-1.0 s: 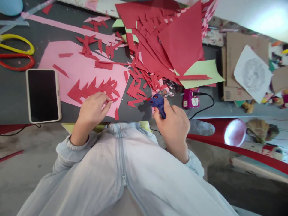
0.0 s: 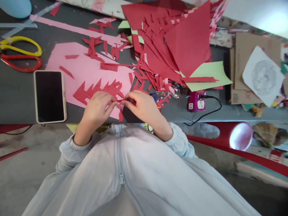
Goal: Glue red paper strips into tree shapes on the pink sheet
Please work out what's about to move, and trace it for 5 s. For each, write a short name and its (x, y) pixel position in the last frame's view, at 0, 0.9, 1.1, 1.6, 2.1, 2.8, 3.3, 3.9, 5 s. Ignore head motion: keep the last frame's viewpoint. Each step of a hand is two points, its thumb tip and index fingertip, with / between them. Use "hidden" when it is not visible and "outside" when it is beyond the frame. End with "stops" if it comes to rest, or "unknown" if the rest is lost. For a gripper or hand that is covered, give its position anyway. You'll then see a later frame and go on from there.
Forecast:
small red paper strip: (121, 100) (121, 93) (120, 93) (120, 93) hidden hidden hidden hidden hidden
left hand: (117, 102)/(115, 105) (114, 103)/(118, 93) (115, 103)/(118, 93) (115, 102)/(119, 93) (115, 102)/(117, 93) (117, 101)/(117, 91) (117, 102)/(118, 91) (117, 101)/(115, 91) (117, 102)/(119, 91)
right hand: (123, 100)/(124, 101) (122, 90)/(124, 95) stops

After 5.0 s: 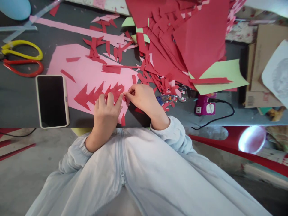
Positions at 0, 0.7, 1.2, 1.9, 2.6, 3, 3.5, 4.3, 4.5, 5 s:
left hand: (119, 106)/(122, 95) (119, 105)/(118, 95) (119, 108)/(122, 95) (120, 107)/(116, 94) (122, 112)/(123, 97) (121, 109)/(121, 94) (121, 110)/(116, 92) (120, 112)/(120, 98) (120, 112)/(117, 95) (124, 112)/(122, 103)

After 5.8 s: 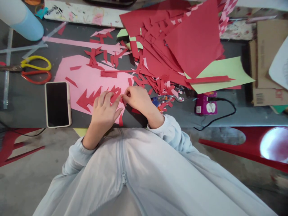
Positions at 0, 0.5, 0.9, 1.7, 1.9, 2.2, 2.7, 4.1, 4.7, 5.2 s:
long red paper tree shape: (99, 96) (99, 96) (99, 96) (100, 100) (101, 100) (106, 93) (104, 107) (105, 104) stops
left hand: (121, 109)/(121, 101) (118, 107)/(118, 97) (119, 107)/(118, 98) (91, 106)/(84, 92) (86, 107)/(82, 93) (80, 104)/(83, 101) (83, 105)/(89, 105) (119, 116)/(121, 110) (122, 115)/(125, 108) (124, 111)/(124, 109)
right hand: (122, 95)/(125, 98) (122, 95)/(125, 98) (122, 95)/(125, 98) (124, 96)/(126, 99) (126, 95)/(128, 98) (132, 93)/(132, 94) (134, 102)/(130, 102) (134, 113)/(130, 111) (146, 115)/(141, 115) (148, 112)/(159, 108)

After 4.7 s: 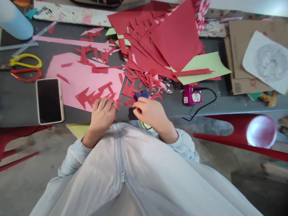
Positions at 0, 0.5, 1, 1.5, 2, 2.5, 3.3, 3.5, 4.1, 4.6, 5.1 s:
blue hot glue gun: (143, 96) (143, 98) (144, 97) (164, 100) (160, 102) (165, 102) (196, 91) (195, 88) (168, 99) (142, 106) (140, 106)
left hand: (114, 109)/(118, 103) (116, 105)/(117, 104) (117, 102)/(117, 101) (113, 108)/(114, 107) (115, 111)/(117, 110) (134, 105)/(130, 107) (156, 100)/(144, 103) (153, 95)/(142, 101) (113, 93)/(110, 102) (112, 111)/(116, 107) (112, 112)/(115, 108)
right hand: (137, 107)/(133, 109) (139, 106)/(150, 101) (143, 104)/(150, 102) (161, 109)/(158, 103) (163, 107)/(149, 109) (168, 105)/(153, 109) (196, 97)/(177, 100) (192, 96)/(177, 99) (167, 106)/(159, 112) (144, 110)/(141, 118) (141, 111)/(145, 123)

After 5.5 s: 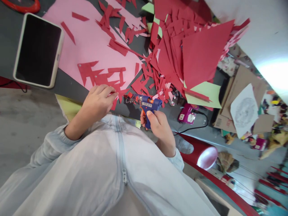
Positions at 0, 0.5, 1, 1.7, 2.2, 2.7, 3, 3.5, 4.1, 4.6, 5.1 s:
blue hot glue gun: (147, 105) (147, 104) (148, 105) (176, 109) (169, 111) (175, 110) (165, 108) (163, 106) (167, 101) stops
long red paper tree shape: (101, 79) (101, 79) (101, 79) (102, 71) (103, 69) (103, 69) (103, 69) (103, 69) (103, 69) (100, 71) (100, 71)
short red paper tree segment: (140, 85) (140, 85) (140, 85) (140, 85) (140, 85) (144, 89) (146, 90) (150, 90) (137, 98) (133, 90) (132, 91)
left hand: (113, 99)/(117, 96) (113, 100)/(117, 97) (114, 99)/(117, 96) (114, 91)/(116, 90) (140, 86)/(142, 81) (140, 85)/(141, 73) (143, 84)/(143, 81) (143, 90)/(142, 96) (121, 107)/(125, 112) (114, 96)/(119, 91) (119, 100)/(124, 89)
right hand: (144, 111)/(141, 122) (145, 110)/(141, 118) (146, 111)/(142, 120) (168, 116)/(165, 118) (164, 118)/(170, 111) (170, 118)/(179, 109) (162, 114)/(168, 109) (158, 109)/(167, 108) (138, 101)/(136, 102) (133, 88)/(139, 96) (133, 88)/(133, 92)

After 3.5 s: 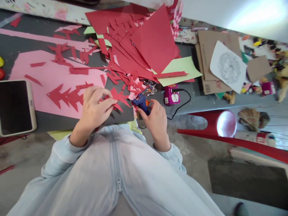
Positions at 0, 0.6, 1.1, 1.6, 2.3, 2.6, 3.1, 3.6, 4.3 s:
blue hot glue gun: (141, 103) (131, 104) stops
short red paper tree segment: (118, 98) (112, 108) (111, 101) (112, 101) (111, 102) (110, 103) (110, 102) stops
left hand: (112, 100)/(115, 105) (104, 121)/(109, 124) (95, 114)/(98, 107) (102, 115)/(102, 104) (104, 115)/(103, 103) (104, 115)/(103, 103) (103, 116)/(103, 103) stops
right hand: (139, 107)/(149, 101) (108, 113)/(112, 112) (109, 100)/(117, 103) (109, 99)/(112, 102) (109, 100)/(114, 105) (109, 100)/(114, 105) (115, 98)/(116, 98) (109, 106)/(104, 100) (109, 106)/(103, 100)

